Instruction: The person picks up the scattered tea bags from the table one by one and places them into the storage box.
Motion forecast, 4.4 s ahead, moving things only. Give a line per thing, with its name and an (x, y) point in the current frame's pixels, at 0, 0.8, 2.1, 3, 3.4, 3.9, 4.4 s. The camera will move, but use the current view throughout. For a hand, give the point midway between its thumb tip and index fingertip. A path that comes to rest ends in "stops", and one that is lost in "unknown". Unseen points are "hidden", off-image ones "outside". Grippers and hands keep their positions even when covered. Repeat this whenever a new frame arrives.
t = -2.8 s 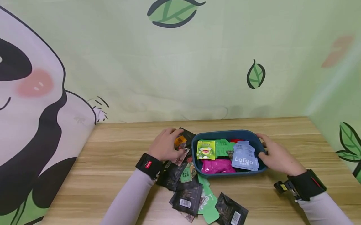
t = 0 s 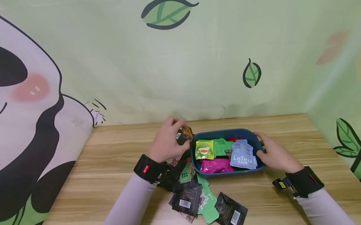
black tea bag with orange label: (186, 134) (219, 150) stops
pink floral tea bag: (174, 161) (174, 161) (174, 161) (176, 154) (175, 150) (189, 149) (211, 154)
left hand: (186, 133) (217, 139) (177, 149) (173, 151) (172, 146) (188, 145) (206, 151)

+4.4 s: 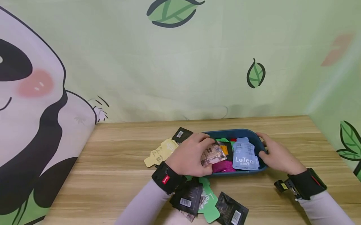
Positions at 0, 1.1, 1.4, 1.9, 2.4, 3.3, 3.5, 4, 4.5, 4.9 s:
pink floral tea bag: (213, 154) (213, 161) stops
pale yellow bottle-shaped sachet: (161, 153) (161, 153) (161, 153) (161, 153) (168, 149) (168, 148) (167, 148) (170, 147) (194, 139) (221, 140)

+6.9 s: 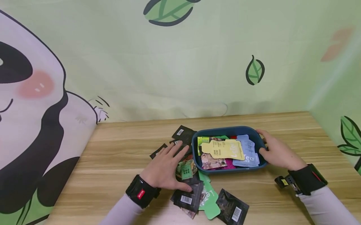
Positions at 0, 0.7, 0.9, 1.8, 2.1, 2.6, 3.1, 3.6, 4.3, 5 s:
black tea bag with green label: (187, 171) (188, 172) (188, 172) (181, 164) (185, 155) (211, 145) (218, 142) (219, 144) (215, 148) (215, 148)
small black tea bag: (158, 153) (158, 153) (158, 153) (158, 153) (158, 153) (158, 153) (158, 153) (158, 153) (158, 153) (154, 146)
left hand: (187, 162) (189, 165) (189, 167) (181, 160) (185, 152) (206, 143) (213, 140) (218, 139) (191, 137) (158, 138)

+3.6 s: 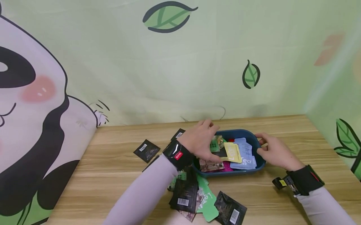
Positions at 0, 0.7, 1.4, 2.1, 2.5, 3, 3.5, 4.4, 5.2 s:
small black tea bag: (147, 151) (147, 151) (153, 148) (153, 148) (153, 147) (153, 146) (150, 146) (172, 139) (224, 144)
left hand: (215, 141) (189, 139) (157, 141) (154, 144) (155, 144) (153, 144) (152, 143) (173, 137) (219, 140)

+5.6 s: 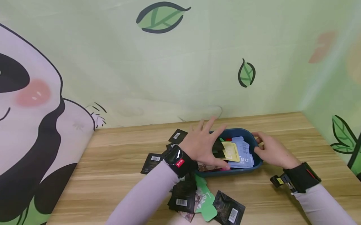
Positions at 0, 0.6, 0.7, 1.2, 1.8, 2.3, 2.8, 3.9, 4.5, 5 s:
large black tea bag with barcode: (183, 196) (183, 196) (183, 196) (183, 196) (188, 197) (186, 195) (193, 172) (217, 150) (213, 155) (213, 155)
left hand: (222, 142) (191, 148) (188, 152) unknown

